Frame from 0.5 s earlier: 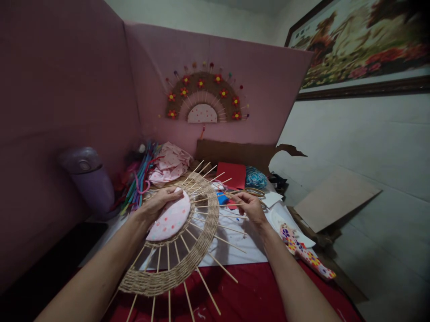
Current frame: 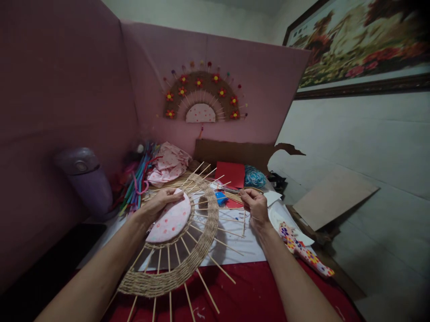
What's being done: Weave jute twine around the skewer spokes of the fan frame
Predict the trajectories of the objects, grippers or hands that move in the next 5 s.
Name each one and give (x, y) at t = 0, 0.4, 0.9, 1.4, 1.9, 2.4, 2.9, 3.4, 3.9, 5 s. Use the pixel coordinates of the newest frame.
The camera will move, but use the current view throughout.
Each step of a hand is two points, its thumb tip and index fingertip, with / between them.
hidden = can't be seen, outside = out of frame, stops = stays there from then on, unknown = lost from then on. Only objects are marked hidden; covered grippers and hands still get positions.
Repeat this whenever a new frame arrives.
woven fan frame with skewer spokes: (183, 230) (182, 227) (184, 226) (183, 225) (181, 224) (180, 222) (180, 221) (179, 219) (181, 222) (180, 218)
jute twine: (243, 199) (241, 201) (228, 207) (227, 205) (233, 202) (234, 203) (219, 207) stops
left hand: (184, 196)/(181, 199) (183, 192)/(180, 195) (183, 191)/(182, 193) (182, 189)/(182, 191) (180, 190)/(178, 190) (179, 188)/(175, 190) unknown
right hand: (241, 190)/(242, 196) (239, 193)/(242, 202) (225, 206)/(226, 206) (224, 208)/(225, 208) (234, 196)/(227, 203) (238, 193)/(233, 201) (229, 199)/(230, 203) (227, 203)/(230, 206) (219, 213)/(223, 215) (220, 205)/(220, 207)

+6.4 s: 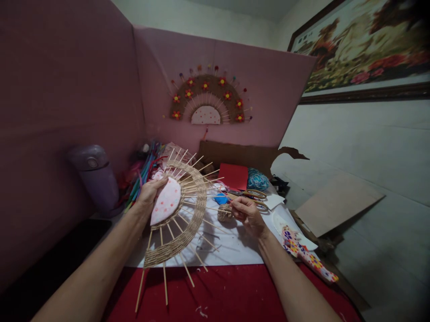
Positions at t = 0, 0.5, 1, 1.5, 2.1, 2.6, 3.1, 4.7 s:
woven fan frame with skewer spokes: (179, 210) (184, 213) (188, 213) (188, 211) (188, 209) (179, 196) (178, 194) hidden
jute twine: (226, 212) (222, 213) (224, 213) (222, 215) (221, 212) (230, 186) (244, 133) (237, 242)
left hand: (170, 181)/(168, 180) (174, 184)/(175, 184) (176, 185)/(176, 185) (175, 184)/(176, 184) (172, 183)/(173, 182) (161, 179)/(164, 176) (158, 177)/(164, 174) unknown
right hand: (234, 201)/(234, 208) (225, 211)/(226, 215) (220, 214)/(223, 218) (220, 212)/(221, 218) (221, 207)/(223, 213) (230, 171)/(231, 179) (261, 104)/(250, 122) (234, 204)/(233, 199)

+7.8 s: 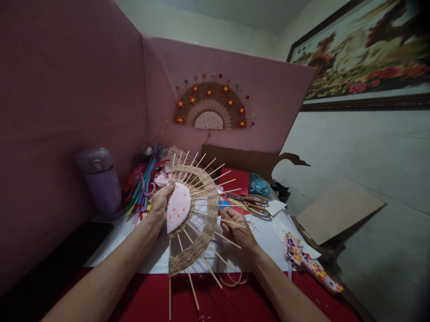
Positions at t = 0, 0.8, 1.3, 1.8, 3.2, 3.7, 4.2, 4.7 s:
jute twine: (232, 265) (232, 266) (231, 260) (234, 259) (238, 256) (235, 258) (238, 257) (245, 249)
right hand: (222, 211)/(220, 214) (224, 212)/(218, 207) (227, 211)/(220, 208) (233, 210)/(227, 207) (240, 201)/(239, 205) (227, 212)/(228, 216) (234, 205)/(235, 209) (256, 196)/(256, 202)

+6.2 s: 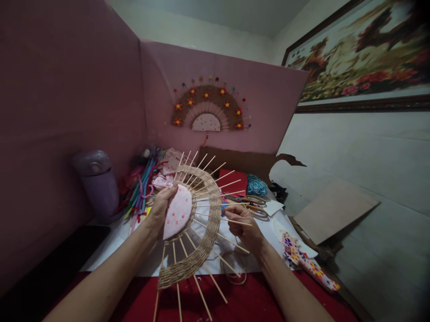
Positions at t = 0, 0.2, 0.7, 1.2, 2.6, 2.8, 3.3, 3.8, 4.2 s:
woven fan frame with skewer spokes: (191, 219) (190, 219) (189, 218) (189, 216) (189, 216) (188, 216) (185, 212) (183, 208) (184, 206)
left hand: (179, 187)/(180, 189) (179, 186)/(178, 189) (178, 185)/(176, 187) (178, 185)/(174, 189) (175, 186)/(175, 187) (175, 186)/(174, 188) (170, 185)/(169, 186) (167, 182)/(164, 185) (166, 181)/(162, 187)
right hand: (227, 212)/(226, 212) (228, 212)/(226, 211) (238, 208)/(235, 206) (246, 201)/(247, 205) (221, 220)/(220, 218) (220, 217)/(218, 215) (226, 214)/(222, 214) (226, 216)/(224, 216) (220, 226)/(214, 222)

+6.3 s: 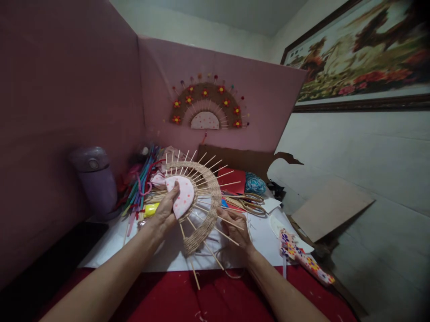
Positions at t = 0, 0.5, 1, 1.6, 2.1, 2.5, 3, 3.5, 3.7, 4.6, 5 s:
woven fan frame with skewer spokes: (194, 199) (199, 193) (194, 189) (189, 186) (182, 181) (181, 182) (183, 185) (185, 187) (185, 187) (183, 184) (178, 178)
jute twine: (225, 256) (231, 258) (229, 256) (227, 254) (227, 248) (227, 248) (222, 246) stops
left hand: (180, 183)/(184, 184) (194, 197)/(199, 193) (190, 192)/(194, 191) (185, 191)/(188, 188) (178, 187)/(180, 184) (177, 186)/(179, 183) (181, 188)/(182, 185) (183, 188)/(184, 185) (183, 188)/(184, 185) (179, 187)/(182, 184) (175, 184)/(175, 181)
right hand: (219, 210)/(222, 223) (224, 206)/(224, 216) (223, 207)/(223, 205) (223, 210)/(219, 205) (225, 211)/(223, 213) (224, 215)/(220, 214) (215, 219)/(211, 220) (212, 224)/(208, 223) (211, 224)/(208, 224) (209, 226)/(204, 221) (214, 224)/(209, 220)

